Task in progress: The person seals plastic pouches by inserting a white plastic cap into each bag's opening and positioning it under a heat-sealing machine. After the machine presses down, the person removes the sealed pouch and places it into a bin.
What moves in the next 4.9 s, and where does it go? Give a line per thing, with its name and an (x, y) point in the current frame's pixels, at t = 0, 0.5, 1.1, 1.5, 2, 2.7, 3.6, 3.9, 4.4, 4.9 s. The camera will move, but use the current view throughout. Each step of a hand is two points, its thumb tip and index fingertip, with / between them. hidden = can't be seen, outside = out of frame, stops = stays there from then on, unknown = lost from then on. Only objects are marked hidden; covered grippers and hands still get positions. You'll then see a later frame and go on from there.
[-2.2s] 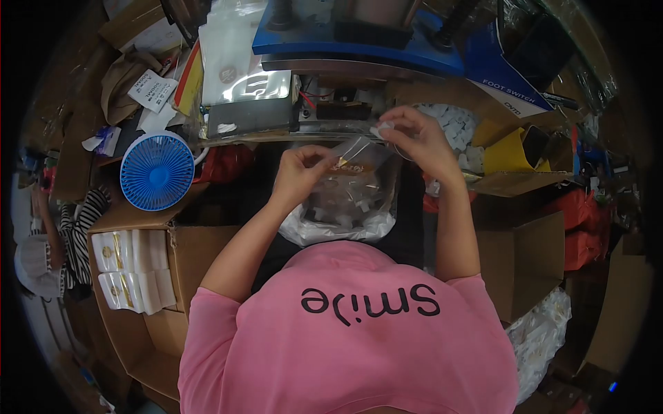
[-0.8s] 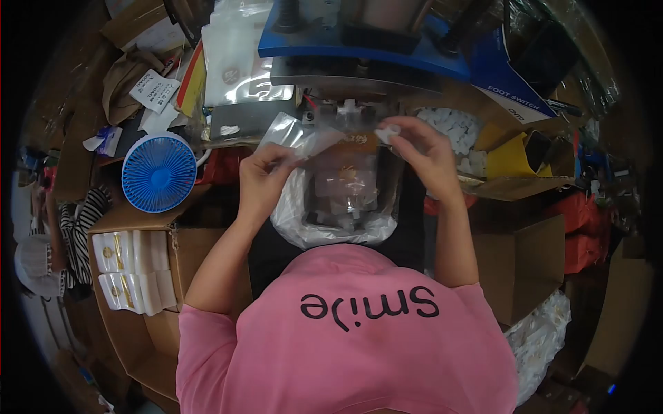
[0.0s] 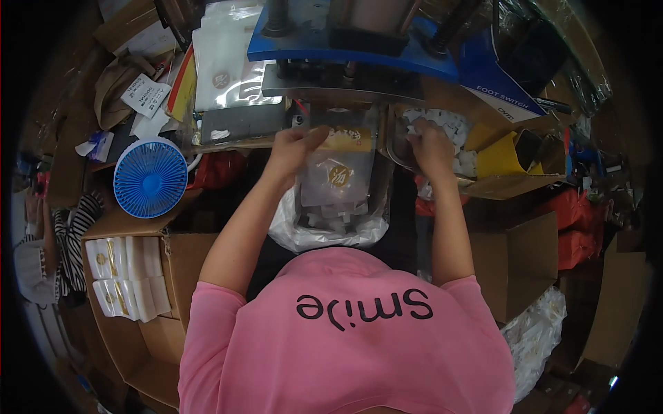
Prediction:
clear pouch with gold label: (238, 62) (240, 115) (334, 190) (344, 184) (341, 171) (343, 152) hidden hidden hidden hidden
clear pouch with gold label: hidden hidden (236, 64) (236, 64) (236, 64) (236, 64) (246, 97) (294, 127) (337, 199) (340, 160)
white plastic spout cap: hidden (435, 133) (345, 153) (349, 141) (344, 115) hidden hidden hidden hidden hidden
white plastic spout cap: hidden hidden hidden hidden hidden hidden (407, 116) (411, 132) (352, 165) hidden
left hand: (324, 131)/(324, 132) (241, 146)/(241, 127) (324, 187)/(324, 183) (338, 177)/(339, 176) (334, 150)/(333, 155) (246, 54)/(241, 38) (256, 132)/(258, 124) (279, 150)/(277, 146) (322, 187)/(323, 183) (321, 122)/(328, 132)
right hand: (412, 135)/(415, 125) (426, 137)/(435, 130) (350, 155)/(346, 145) (363, 142)/(361, 134) (380, 128)/(384, 115) (329, 201)/(328, 191) (410, 125)/(412, 113) (412, 139)/(414, 129) (358, 170)/(350, 154) (431, 144)/(436, 129)

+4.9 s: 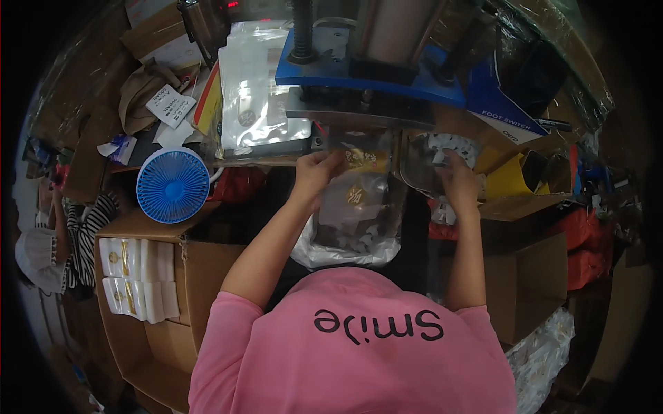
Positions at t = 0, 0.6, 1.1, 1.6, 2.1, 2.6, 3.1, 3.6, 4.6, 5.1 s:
clear pouch with gold label: (261, 95) (269, 128) (362, 204) (358, 200) (359, 179) (354, 169) hidden hidden hidden hidden
clear pouch with gold label: hidden hidden (266, 100) (266, 100) (266, 100) (264, 118) (330, 177) (349, 190) (354, 185) hidden
clear pouch with gold label: hidden hidden hidden hidden hidden hidden (266, 99) (266, 99) (329, 166) (351, 192)
white plastic spout cap: hidden (424, 153) (383, 177) (372, 178) (358, 127) hidden hidden hidden hidden hidden
white plastic spout cap: hidden hidden hidden hidden hidden (409, 170) (386, 164) (357, 138) (355, 133) hidden
white plastic spout cap: hidden hidden hidden hidden hidden hidden hidden hidden (400, 157) (363, 145)
left hand: (339, 144)/(345, 154) (268, 155)/(270, 147) (344, 201)/(342, 199) (344, 199)/(342, 196) (348, 156)/(349, 163) (291, 161)/(281, 138) (322, 193)/(320, 186) (339, 172)/(338, 172) (313, 185)/(310, 179) (346, 183)/(344, 185)
right hand: (442, 167)/(446, 153) (419, 156)/(430, 152) (386, 172)/(395, 169) (370, 172)/(378, 169) (436, 163)/(443, 156) (410, 170)/(415, 163) (393, 169)/(394, 160) (404, 152)/(408, 134) (398, 162)/(402, 156) (384, 164)/(385, 149)

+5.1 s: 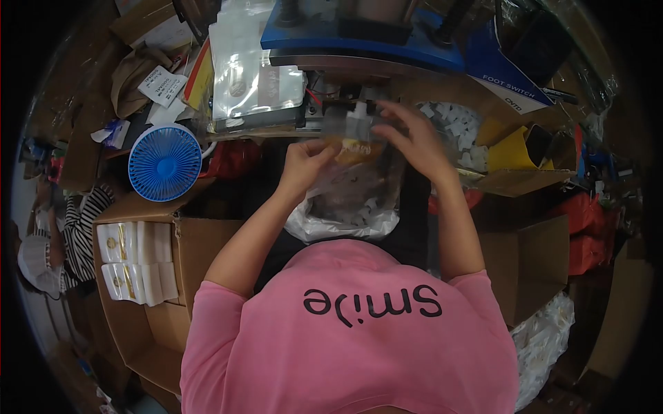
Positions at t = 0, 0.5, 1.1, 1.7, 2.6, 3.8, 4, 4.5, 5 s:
clear pouch with gold label: (347, 160) (346, 141) (346, 141) hidden hidden hidden hidden hidden hidden
clear pouch with gold label: (255, 66) (255, 66) (325, 139) (353, 145) (350, 164) hidden hidden hidden hidden
clear pouch with gold label: hidden hidden (254, 64) (254, 64) (323, 140) (348, 141) (348, 141) hidden hidden
clear pouch with gold label: hidden hidden hidden hidden (256, 68) (257, 98) (290, 119) (347, 180) (353, 147)
white plastic spout cap: hidden (420, 113) (376, 127) (349, 94) (351, 105) hidden hidden hidden hidden
white plastic spout cap: hidden hidden hidden hidden hidden (444, 134) (440, 126) (365, 154) hidden
left hand: (341, 151)/(340, 154) (316, 109)/(308, 105) (311, 156)/(307, 155) (342, 124)/(343, 134) (308, 157)/(307, 155) (267, 134)/(263, 121) (268, 141)/(270, 135) (336, 183)/(337, 180) (337, 123)/(340, 131)
right hand: (380, 130)/(382, 115) (420, 116)/(424, 104) (374, 138)/(377, 119) (456, 132)/(464, 126) (399, 129)/(398, 118) (439, 140)/(446, 126) (440, 132)/(446, 120) (369, 162)/(365, 149) (418, 118)/(423, 110)

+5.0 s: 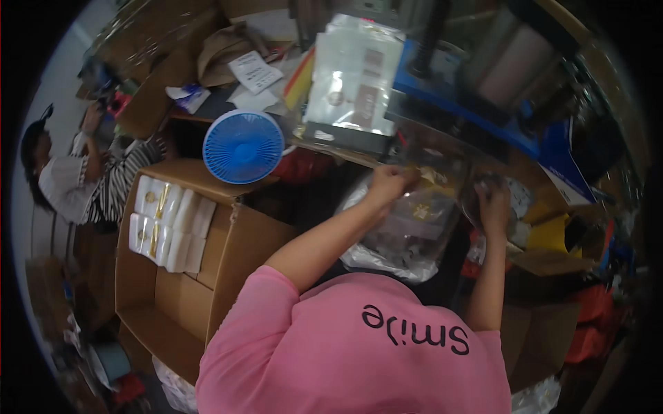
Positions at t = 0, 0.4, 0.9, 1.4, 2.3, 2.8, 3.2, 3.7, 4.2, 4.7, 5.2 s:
clear pouch with gold label: (352, 83) (352, 90) (404, 202) (425, 204) (424, 194) hidden hidden hidden hidden hidden hidden
clear pouch with gold label: hidden hidden (353, 83) (353, 83) (384, 159) (413, 208) (426, 196) (427, 189) hidden hidden hidden
clear pouch with gold label: hidden hidden hidden hidden hidden (358, 94) (358, 94) (365, 138) (415, 221) (425, 195) (427, 193)
clear pouch with gold label: hidden hidden hidden hidden hidden hidden hidden hidden (364, 92) (364, 92) (380, 149)
white plastic spout cap: hidden hidden (442, 204) (440, 155) hidden hidden hidden hidden hidden hidden hidden
white plastic spout cap: hidden hidden hidden hidden (494, 190) (437, 175) hidden hidden hidden hidden hidden
white plastic spout cap: hidden hidden hidden hidden hidden hidden hidden (494, 194) (435, 192) hidden hidden
left hand: (418, 170)/(418, 178) (368, 167)/(359, 127) (398, 216)/(399, 210) (420, 185)/(418, 188) (371, 172)/(371, 165) (404, 196)/(403, 198) (418, 168)/(417, 172) (356, 157)/(357, 153) (406, 211)/(405, 208) (420, 167)/(413, 167) (365, 162)/(368, 159)
right hand: (483, 184)/(489, 178) (485, 191)/(484, 187) (448, 208)/(446, 197) (489, 185)/(496, 177) (493, 197)/(496, 184) (443, 189)/(446, 171) (495, 193)/(501, 187) (493, 197)/(496, 190) (436, 199)/(438, 185) (483, 187)/(487, 174) (484, 187)/(487, 180)

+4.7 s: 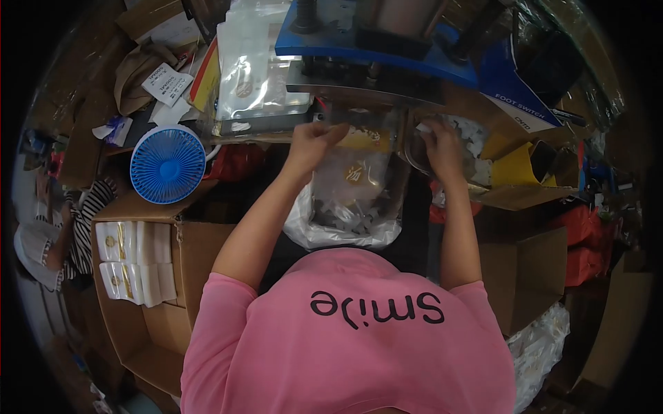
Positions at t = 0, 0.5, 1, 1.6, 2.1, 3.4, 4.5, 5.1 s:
clear pouch with gold label: (261, 70) (290, 124) (351, 184) (358, 151) (358, 151) hidden hidden hidden
clear pouch with gold label: hidden hidden (264, 64) (264, 64) (280, 117) (359, 156) hidden hidden
clear pouch with gold label: hidden hidden hidden hidden hidden (258, 62) (251, 77) (359, 187)
white plastic spout cap: (424, 127) (422, 129) (368, 148) hidden hidden hidden hidden hidden
white plastic spout cap: hidden hidden hidden hidden (447, 129) (359, 105) hidden hidden
white plastic spout cap: hidden hidden hidden hidden hidden hidden (446, 143) (379, 163)
left hand: (345, 129)/(341, 131) (280, 141)/(283, 138) (343, 177)/(341, 176) (311, 103)/(304, 96) (276, 133)/(276, 129) (347, 131)/(351, 140) (286, 133)/(274, 105) (339, 186)/(339, 185)
right hand: (426, 132)/(427, 118) (424, 133)/(426, 124) (373, 158)/(372, 143) (439, 127)/(447, 114) (441, 135)/(441, 126) (470, 141)/(479, 135) (442, 141)/(447, 138) (383, 165)/(383, 149)

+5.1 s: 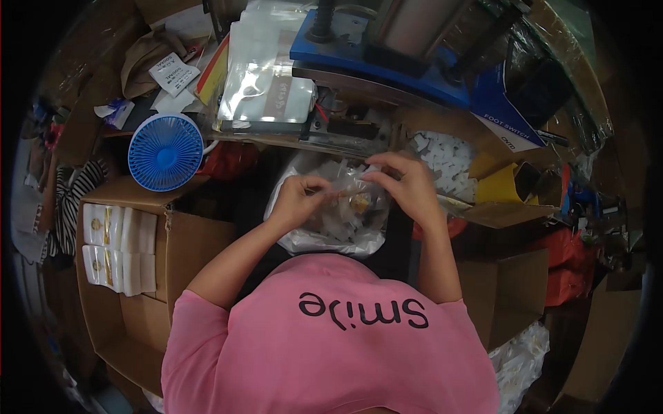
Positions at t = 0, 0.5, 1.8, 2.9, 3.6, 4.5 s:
clear pouch with gold label: (350, 191) (353, 165) hidden hidden hidden hidden
clear pouch with gold label: (264, 75) (264, 75) (337, 200) (350, 164) hidden hidden
clear pouch with gold label: hidden hidden (270, 76) (286, 130) (351, 169) (346, 171)
clear pouch with gold label: hidden hidden hidden hidden (268, 74) (312, 142)
white plastic spout cap: (371, 171) (358, 115) hidden hidden hidden hidden
white plastic spout cap: hidden hidden hidden (410, 155) (357, 118) (356, 119)
left hand: (330, 191)/(330, 190) (347, 140)/(346, 153) (329, 192)/(330, 192) (276, 148)/(276, 144) (343, 147)/(342, 154) (299, 160)/(297, 157)
right hand: (374, 173)/(376, 159) (415, 157)/(422, 146) (360, 179)/(358, 167) (410, 159)/(415, 145) (417, 151)/(426, 137) (405, 153)/(406, 143)

